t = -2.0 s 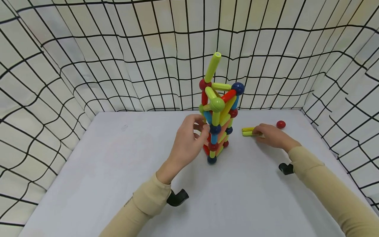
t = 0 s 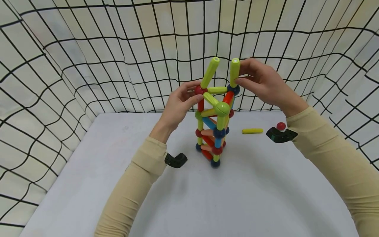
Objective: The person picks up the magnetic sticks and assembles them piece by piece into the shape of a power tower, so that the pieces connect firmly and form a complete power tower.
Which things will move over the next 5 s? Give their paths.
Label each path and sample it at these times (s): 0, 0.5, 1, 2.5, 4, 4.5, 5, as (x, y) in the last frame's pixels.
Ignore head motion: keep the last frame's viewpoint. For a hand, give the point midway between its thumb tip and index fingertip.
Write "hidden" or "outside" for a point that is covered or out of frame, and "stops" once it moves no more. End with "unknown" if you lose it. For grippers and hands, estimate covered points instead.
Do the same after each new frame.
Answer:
lime green magnetic stick: (235, 72) (233, 72) (237, 64) stops
yellow magnetic stick: (252, 131) (252, 131) (252, 131) (252, 110) (233, 79) stops
right hand: (228, 77) (226, 78) (234, 80) (244, 112) (226, 88) stops

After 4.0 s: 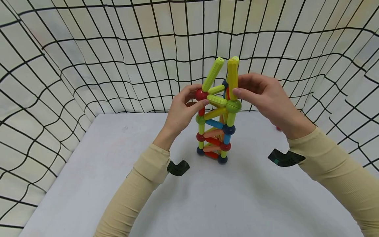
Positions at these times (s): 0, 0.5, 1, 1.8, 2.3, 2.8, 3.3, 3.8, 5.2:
red magnetic ball: (279, 128) (279, 128) (279, 128) (279, 128) (278, 126) (260, 67) (233, 48) (228, 49) (224, 50)
left hand: (198, 95) (199, 95) (199, 95) (165, 88) (173, 91) (198, 91) (198, 92) (198, 89) (195, 91)
right hand: (225, 89) (225, 88) (225, 88) (278, 104) (266, 124) (252, 67) (228, 46) (221, 46) (221, 72)

